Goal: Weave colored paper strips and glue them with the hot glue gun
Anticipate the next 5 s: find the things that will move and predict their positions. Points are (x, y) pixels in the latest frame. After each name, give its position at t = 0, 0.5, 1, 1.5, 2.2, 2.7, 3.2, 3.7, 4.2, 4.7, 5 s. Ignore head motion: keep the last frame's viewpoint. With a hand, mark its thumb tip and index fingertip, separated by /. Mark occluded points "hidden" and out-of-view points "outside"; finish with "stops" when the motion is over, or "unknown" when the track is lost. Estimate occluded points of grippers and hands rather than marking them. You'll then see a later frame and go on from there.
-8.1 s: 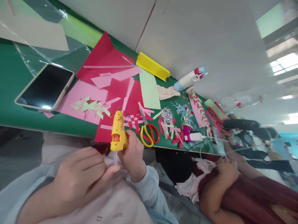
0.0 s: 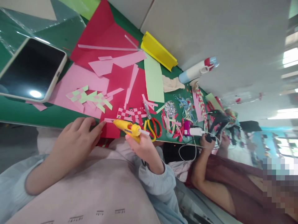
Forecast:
yellow hot glue gun: (129, 129) (131, 129) (132, 129) (135, 129) (157, 119) (151, 114) stops
left hand: (97, 133)/(103, 122) (98, 134)/(103, 122) (99, 136)/(104, 122) (98, 134)/(103, 122) (98, 131)/(102, 123) (98, 131)/(103, 123) (99, 130)/(102, 122) (98, 131)/(102, 125) (96, 132)/(99, 126) (99, 126)/(99, 125) (99, 126)/(99, 125)

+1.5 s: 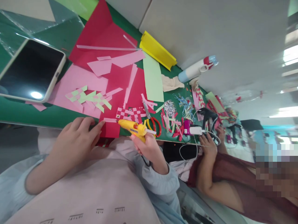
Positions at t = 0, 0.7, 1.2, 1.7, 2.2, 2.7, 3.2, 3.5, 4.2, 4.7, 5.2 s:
yellow hot glue gun: (135, 129) (156, 118) (150, 113) (152, 114) stops
short pink paper strip: (110, 120) (110, 120) (110, 120) (110, 120) (110, 120) (110, 120) (110, 120) (110, 120) (110, 127) (126, 111) (128, 107)
left hand: (98, 133)/(102, 122) (97, 131)/(102, 123) (98, 131)/(103, 123) (99, 130)/(102, 122) (98, 131)/(102, 125) (96, 132)/(99, 126) (99, 126)/(98, 124) (98, 126)/(99, 125) (97, 129)/(100, 129) (82, 118)/(82, 118) (75, 114)/(76, 114)
right hand: (132, 135)/(135, 143) (154, 127)/(158, 120) (150, 120)/(155, 116) (134, 121)/(130, 121) (119, 122)/(115, 122) (117, 125)/(114, 123) (116, 125)/(114, 124) (116, 125)/(115, 122) (120, 129)/(115, 129) (135, 113)/(133, 117) (136, 108)/(134, 111)

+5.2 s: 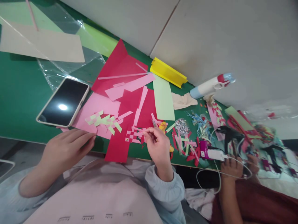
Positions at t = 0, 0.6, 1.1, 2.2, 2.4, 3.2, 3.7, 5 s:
short pink paper strip: (138, 129) (130, 117) (123, 111) (125, 120) (126, 122) (136, 127) (151, 129) (162, 138)
red and pink woven paper piece: (136, 136) (136, 136) (136, 136) (136, 136) (136, 136) (136, 136) (136, 136) (145, 135)
left hand: (91, 138)/(92, 138) (89, 134)/(91, 133) (94, 128)/(99, 120) (96, 128)/(100, 122) (96, 129)/(100, 122) (113, 136)/(120, 131) (112, 139)/(118, 138) (135, 142)/(133, 134)
right hand: (145, 131)/(144, 135) (136, 119)/(137, 122) (128, 113)/(128, 115) unknown

